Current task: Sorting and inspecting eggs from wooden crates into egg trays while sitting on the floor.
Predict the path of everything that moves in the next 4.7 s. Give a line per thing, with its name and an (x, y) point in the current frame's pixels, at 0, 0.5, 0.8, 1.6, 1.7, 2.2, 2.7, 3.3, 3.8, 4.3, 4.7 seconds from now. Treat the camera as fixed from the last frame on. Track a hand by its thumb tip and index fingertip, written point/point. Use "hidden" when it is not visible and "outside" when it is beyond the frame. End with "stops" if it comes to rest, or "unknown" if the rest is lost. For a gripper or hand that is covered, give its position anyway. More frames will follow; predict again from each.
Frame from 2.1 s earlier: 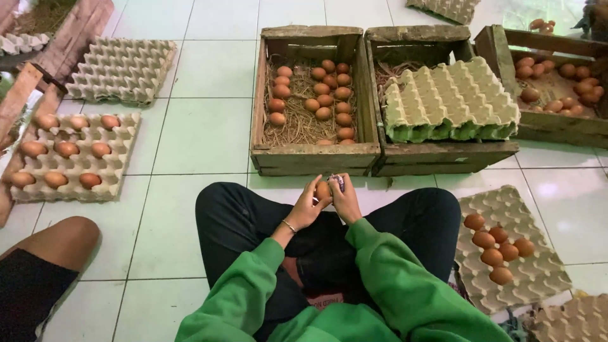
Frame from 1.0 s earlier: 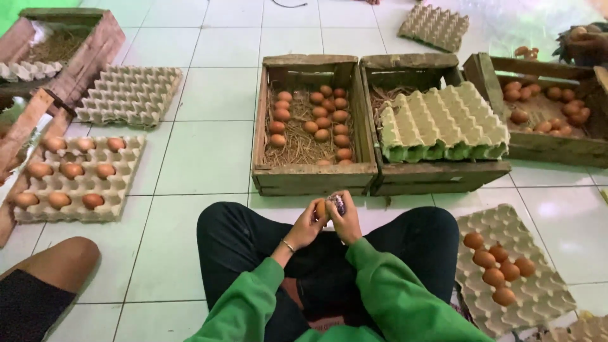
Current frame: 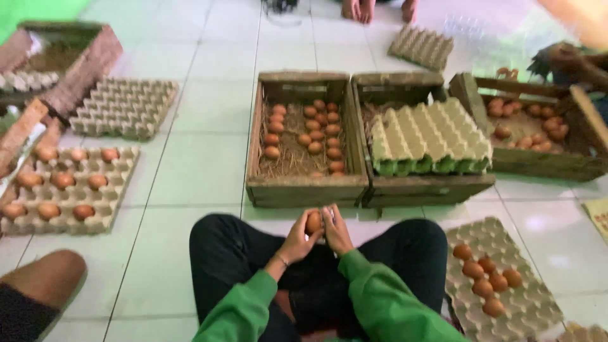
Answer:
brown egg: (313, 221) (313, 222) (316, 223) (312, 218) (313, 220) (316, 223) (312, 214) (303, 211) (306, 209) (313, 219) (306, 214)
left hand: (324, 229)/(319, 209) (324, 231)/(318, 212) (327, 233)/(322, 212) (321, 230)/(316, 209) (321, 230)/(317, 209) (326, 233)/(323, 213) (316, 224)/(318, 208) (312, 217)/(306, 198) (312, 218)/(307, 197) (320, 225)/(315, 206) (315, 221)/(309, 203)
right hand: (324, 207)/(322, 212) (323, 211)/(320, 214) (324, 212)/(319, 211) (320, 211)/(316, 208) (318, 211)/(316, 213) (323, 212)/(320, 213) (327, 207)/(322, 204) (313, 225)/(315, 203) (320, 212)/(316, 208) (323, 207)/(321, 210) (317, 213)/(315, 203)

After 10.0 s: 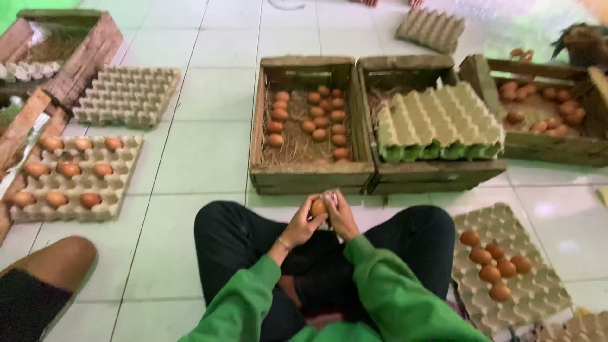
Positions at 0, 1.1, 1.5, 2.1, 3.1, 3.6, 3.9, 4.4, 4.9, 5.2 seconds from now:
left hand: (326, 215)/(322, 196) (320, 209)/(322, 197) (323, 209)/(319, 195) (315, 204)/(316, 190) (324, 213)/(318, 188) (325, 213)/(316, 192) (326, 217)/(318, 196) (323, 217)/(319, 197) (324, 218)/(319, 199) (327, 221)/(320, 198)
right hand: (325, 196)/(321, 194) (323, 196)/(322, 194) (322, 197)/(321, 195) (325, 197)/(321, 195) (324, 198)/(322, 196) (323, 199)/(322, 195) (321, 200)/(323, 195) (313, 209)/(319, 198) (317, 205)/(322, 194) (320, 200)/(325, 197)

